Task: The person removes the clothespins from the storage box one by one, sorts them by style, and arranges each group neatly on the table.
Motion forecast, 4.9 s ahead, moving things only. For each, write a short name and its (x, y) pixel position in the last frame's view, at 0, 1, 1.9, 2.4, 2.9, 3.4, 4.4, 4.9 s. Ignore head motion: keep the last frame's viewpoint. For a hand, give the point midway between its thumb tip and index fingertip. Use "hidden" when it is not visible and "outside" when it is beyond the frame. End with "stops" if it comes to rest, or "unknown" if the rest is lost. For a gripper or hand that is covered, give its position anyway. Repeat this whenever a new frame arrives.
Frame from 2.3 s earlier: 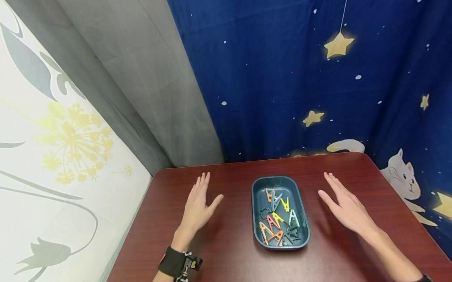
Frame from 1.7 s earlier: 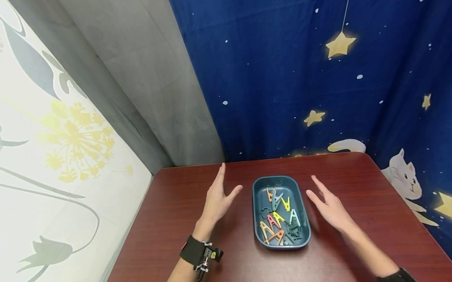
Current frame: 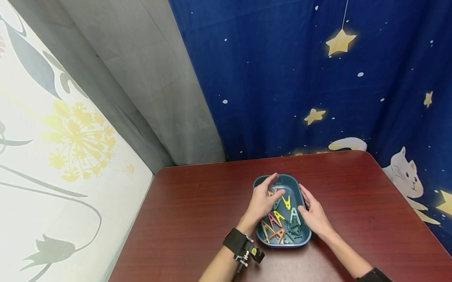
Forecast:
yellow clothespin: (287, 203) (287, 203) (287, 203) (287, 204) (288, 205) (290, 203) (289, 195) (281, 189)
left hand: (277, 182) (284, 194) (283, 200) (284, 202) (285, 203) (287, 202) (284, 193) (274, 188)

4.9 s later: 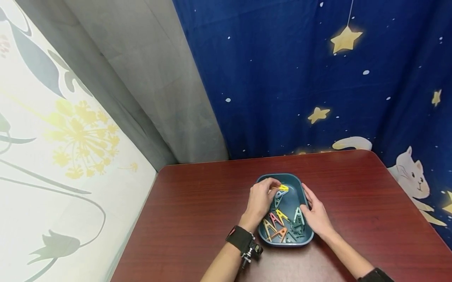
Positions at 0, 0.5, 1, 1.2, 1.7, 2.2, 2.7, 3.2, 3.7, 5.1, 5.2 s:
yellow clothespin: (283, 188) (267, 184) (249, 188) (243, 190) (232, 200) (231, 204) stops
left hand: (277, 187) (260, 183) (242, 187) (236, 190) (226, 200) (224, 204) (225, 205) (224, 200) (233, 187) (275, 195) (277, 197)

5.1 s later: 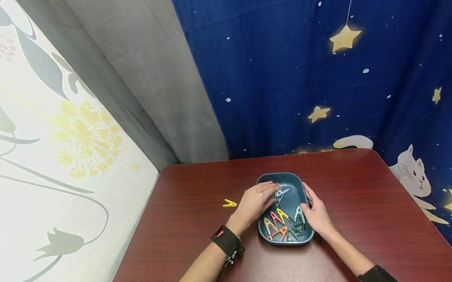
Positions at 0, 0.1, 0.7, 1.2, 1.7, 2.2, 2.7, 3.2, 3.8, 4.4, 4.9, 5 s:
yellow clothespin: (282, 215) (282, 215) (282, 215) (282, 215) (282, 215) (286, 216) (290, 213) (288, 207) (286, 199) (275, 191) (257, 184) (255, 184)
left hand: (275, 194) (277, 196) (282, 205) (281, 209) (281, 211) (282, 215) (286, 211) (287, 204) (284, 199) (271, 191) (252, 185) (249, 185)

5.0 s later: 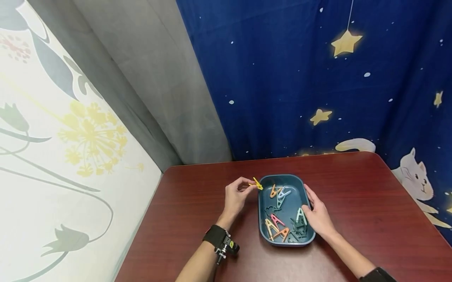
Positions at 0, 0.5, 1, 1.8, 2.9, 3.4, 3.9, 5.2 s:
yellow clothespin: (257, 184) (244, 181) (237, 183) (236, 191) stops
left hand: (251, 185) (238, 183) (230, 184) (227, 192) (226, 195) (226, 181) (243, 174) (276, 197)

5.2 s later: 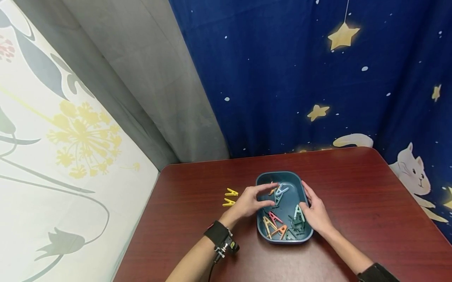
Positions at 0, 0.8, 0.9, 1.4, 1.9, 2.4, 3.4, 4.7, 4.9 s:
pink-red clothespin: (275, 218) (275, 218) (275, 218) (275, 218) (278, 220) (280, 221) (278, 210) (240, 194) (235, 195)
left hand: (273, 195) (280, 215) (280, 216) (280, 220) (281, 222) (284, 219) (280, 204) (234, 190) (229, 192)

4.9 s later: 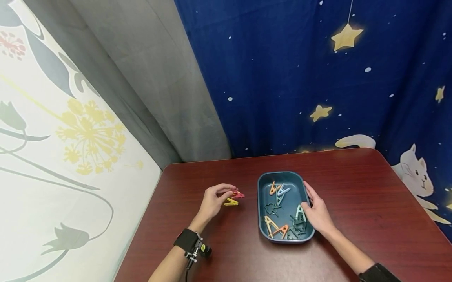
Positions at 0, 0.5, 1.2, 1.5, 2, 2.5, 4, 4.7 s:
pink-red clothespin: (237, 194) (235, 209) (230, 214) stops
left hand: (231, 191) (226, 206) (221, 210) (221, 210) (214, 196) (224, 175) (282, 188) (280, 189)

